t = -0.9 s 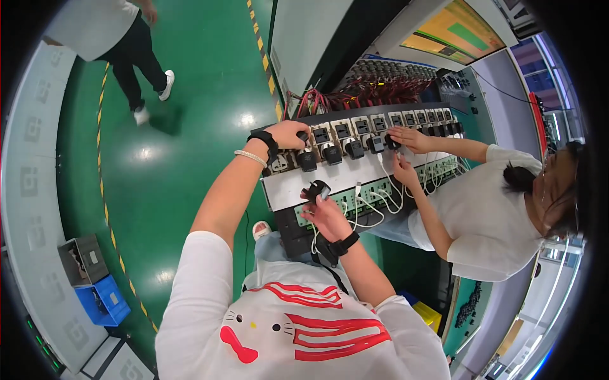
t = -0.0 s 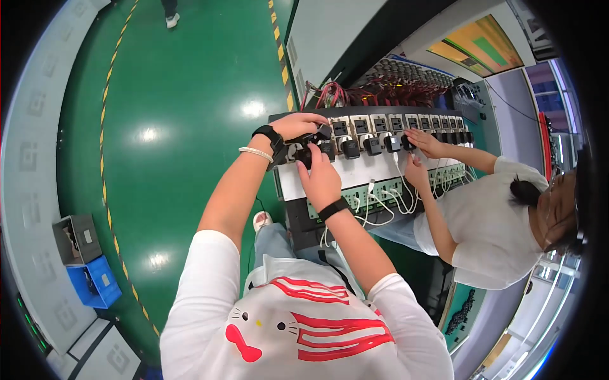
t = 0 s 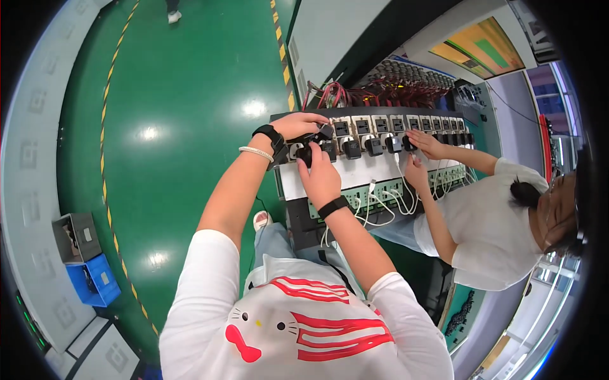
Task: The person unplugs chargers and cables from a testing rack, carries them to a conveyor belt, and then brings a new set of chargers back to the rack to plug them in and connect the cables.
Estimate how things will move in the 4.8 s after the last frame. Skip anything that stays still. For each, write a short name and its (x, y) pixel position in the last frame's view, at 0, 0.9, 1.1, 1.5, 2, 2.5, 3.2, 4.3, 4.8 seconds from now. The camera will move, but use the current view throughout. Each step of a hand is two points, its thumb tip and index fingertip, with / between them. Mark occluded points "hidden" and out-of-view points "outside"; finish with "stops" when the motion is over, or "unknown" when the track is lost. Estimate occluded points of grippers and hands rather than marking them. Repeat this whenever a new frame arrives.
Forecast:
white USB cable: (324, 237) (321, 234) (318, 244) (339, 257) (348, 236) (307, 233) (303, 185) (301, 225) (301, 225)
white USB cable: hidden (346, 223) (346, 223) (346, 223) hidden hidden hidden (347, 228) (382, 245)
left hand: (316, 132)/(327, 124) (256, 169)/(257, 166) (271, 159)/(272, 155) (297, 156)/(295, 145) (297, 157)/(294, 146) (296, 157)/(293, 145) (294, 160)/(292, 147) (295, 157)/(293, 144) (301, 145)/(302, 134)
right hand: (300, 162)/(312, 146) (323, 230)/(325, 218) (325, 254)/(310, 241) (338, 252)/(327, 234) (361, 174)/(350, 172) (302, 177)/(296, 187) (301, 174)/(294, 182) (345, 246)/(349, 229) (404, 293)/(393, 283)

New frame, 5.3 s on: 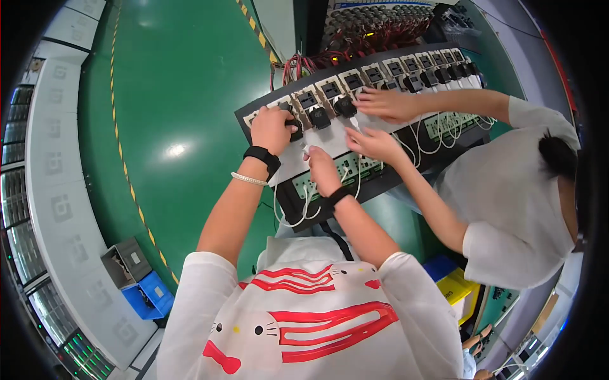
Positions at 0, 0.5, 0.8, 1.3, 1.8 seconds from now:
white USB cable: (306, 201) (284, 193) (289, 193) (288, 188) (288, 188)
white USB cable: (358, 190) (358, 190) (358, 190) (346, 204) (341, 199)
left hand: (292, 129)/(290, 119) (290, 131)/(288, 122) (291, 130)/(290, 121) (290, 129)/(288, 121) (309, 119)/(308, 108)
right hand: (312, 149)/(305, 159) (299, 146)/(295, 152) (298, 146)/(297, 151) (356, 155)/(365, 153) (339, 156)/(332, 159)

